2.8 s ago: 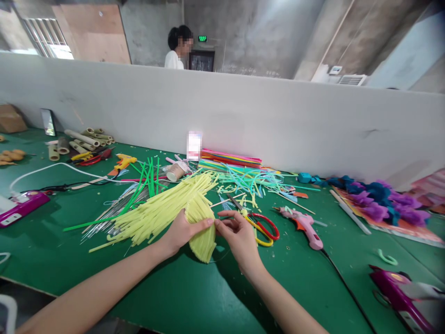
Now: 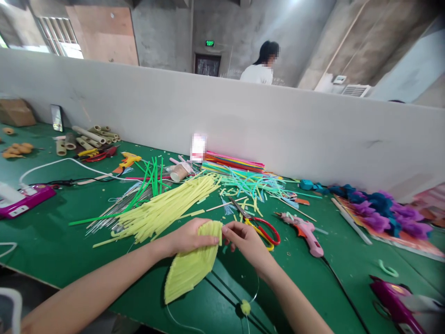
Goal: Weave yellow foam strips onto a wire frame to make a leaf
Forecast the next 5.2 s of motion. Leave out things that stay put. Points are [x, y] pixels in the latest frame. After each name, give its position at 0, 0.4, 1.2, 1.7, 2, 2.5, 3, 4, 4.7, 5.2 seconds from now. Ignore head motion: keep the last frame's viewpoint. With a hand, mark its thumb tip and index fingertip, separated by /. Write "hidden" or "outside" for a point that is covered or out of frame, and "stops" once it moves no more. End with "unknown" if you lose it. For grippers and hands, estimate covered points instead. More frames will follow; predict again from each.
yellow woven leaf on wire frame: [193, 262] [193, 265] [198, 251] [188, 268] stops
left hand: [221, 240]/[224, 234] [223, 243]/[229, 239] [220, 237]/[221, 228] [220, 232]/[212, 238] [220, 232]/[210, 238] stops
right hand: [223, 227]/[221, 235] [222, 227]/[218, 233] [230, 220]/[228, 228] [219, 238]/[220, 241] [221, 239]/[225, 242] [220, 234]/[221, 240] [219, 231]/[220, 239] [220, 228]/[220, 235] [219, 230]/[222, 237] [228, 221]/[229, 231]

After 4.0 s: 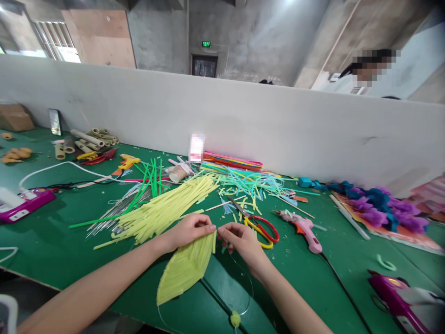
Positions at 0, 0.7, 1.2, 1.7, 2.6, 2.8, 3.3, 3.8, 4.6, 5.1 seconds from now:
left hand: [219, 228]/[210, 235] [219, 228]/[209, 234] [219, 228]/[209, 234] [219, 229]/[210, 236] [221, 233]/[210, 239] [220, 232]/[210, 238] [220, 230]/[209, 236] [221, 234]/[212, 241] [222, 240]/[214, 244] [219, 236]/[210, 241]
right hand: [219, 228]/[219, 234] [219, 229]/[221, 236] [227, 220]/[228, 230] [217, 230]/[218, 236] [219, 230]/[221, 239] [218, 230]/[221, 240] [223, 226]/[224, 236] [219, 236]/[221, 241] [221, 239]/[227, 244] [224, 235]/[226, 241]

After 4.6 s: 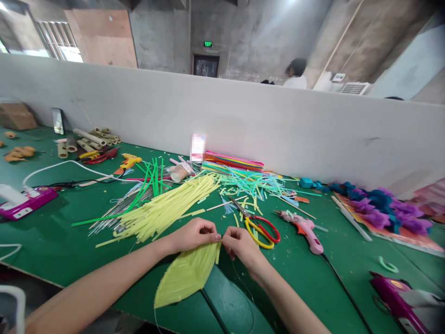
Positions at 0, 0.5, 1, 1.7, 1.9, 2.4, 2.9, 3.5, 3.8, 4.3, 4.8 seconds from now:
yellow woven leaf on wire frame: [188, 273] [186, 268] [187, 268] [187, 262] [187, 261] [187, 261] [187, 260] [193, 251] [190, 254] [188, 252] [188, 250]
scissors with red and yellow handles: [252, 225] [252, 225] [252, 225] [252, 225] [252, 225] [252, 225] [252, 225] [252, 225] [250, 221] [249, 219] [263, 219]
left hand: [223, 239]/[215, 243] [220, 235]/[211, 240] [220, 234]/[211, 239] [219, 227]/[211, 235] [219, 226]/[211, 233] [218, 225]/[210, 233] [215, 219]/[211, 230] [219, 236]/[218, 229] [216, 237]/[221, 223] [214, 230]/[216, 222] [214, 227]/[215, 220]
right hand: [221, 239]/[228, 244] [225, 234]/[226, 240] [232, 230]/[233, 238] [218, 237]/[219, 234] [219, 236]/[217, 233] [222, 234]/[217, 234] [221, 230]/[220, 235] [226, 226]/[222, 226] [253, 236]/[248, 220] [263, 229]/[256, 215] [256, 221]/[257, 207]

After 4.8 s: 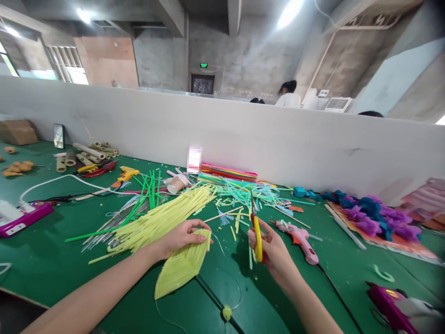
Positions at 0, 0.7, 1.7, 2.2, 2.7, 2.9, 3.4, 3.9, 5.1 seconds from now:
yellow woven leaf on wire frame: [183, 263] [183, 264] [183, 265] [183, 266] [179, 272] stops
scissors with red and yellow handles: [256, 229] hidden [260, 236] [247, 238] [228, 248] [220, 248] [227, 268] [228, 273] [235, 258]
left hand: [209, 239]/[210, 231] [210, 239]/[210, 232] [209, 239]/[210, 232] [212, 233]/[215, 229] [214, 235]/[210, 246] [212, 233]/[206, 244] [224, 251]/[215, 261] [226, 253]/[214, 268] [220, 238]/[213, 256]

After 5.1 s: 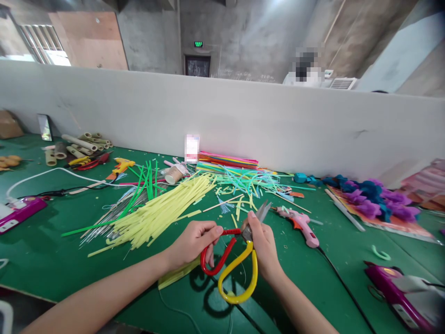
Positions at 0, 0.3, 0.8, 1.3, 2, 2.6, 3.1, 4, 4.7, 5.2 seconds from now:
yellow woven leaf on wire frame: [180, 268] [180, 268] [180, 268] [180, 268] [180, 268] [180, 268] [184, 255] [184, 242] [192, 253] [192, 251]
scissors with red and yellow handles: [238, 246] [240, 244] [242, 243] [233, 234] [243, 233] [245, 232] [265, 221] [242, 230] [243, 226] [242, 226]
left hand: [222, 227]/[215, 244] [222, 226]/[216, 242] [221, 226]/[217, 243] [213, 220]/[212, 236] [221, 231]/[218, 245] [215, 223]/[217, 240] [208, 230]/[203, 219] [202, 211]/[207, 208] [206, 218]/[213, 216] [205, 216]/[210, 214]
right hand: [249, 211]/[249, 235] [253, 211]/[253, 235] [254, 209]/[256, 233] [251, 212]/[237, 227] [249, 220]/[229, 243] [241, 221]/[236, 244] [245, 218]/[242, 226] [246, 229]/[245, 223] [242, 231]/[246, 219] [243, 228]/[247, 222]

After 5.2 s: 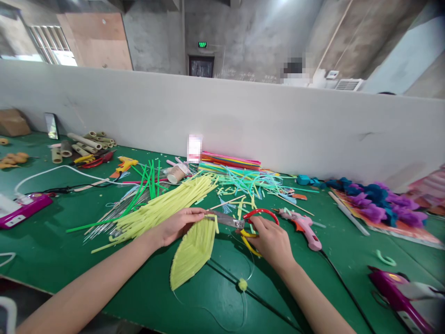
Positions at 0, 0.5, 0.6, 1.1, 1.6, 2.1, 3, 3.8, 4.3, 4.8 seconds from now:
yellow woven leaf on wire frame: [193, 250] [193, 252] [193, 252] [193, 252] [186, 266] [186, 269] [185, 263] [183, 272] [185, 250] [200, 231]
scissors with red and yellow handles: [243, 226] [243, 227] [244, 227] [247, 227] [253, 221] [254, 220] [259, 217] [259, 217] [263, 217] [251, 220]
left hand: [206, 216]/[211, 214] [206, 217]/[210, 215] [206, 217]/[210, 215] [206, 218]/[213, 215] [212, 224]/[211, 228] [211, 225]/[210, 227] [208, 217]/[208, 219] [205, 229]/[210, 226] [203, 212]/[203, 209] [202, 210]/[205, 202]
right hand: [244, 229]/[248, 223] [246, 229]/[250, 225] [246, 229]/[251, 226] [250, 227]/[253, 227] [259, 227]/[256, 218] [260, 227]/[257, 219] [255, 218]/[259, 215] [255, 218]/[259, 213] [260, 217]/[264, 214] [255, 225]/[258, 222]

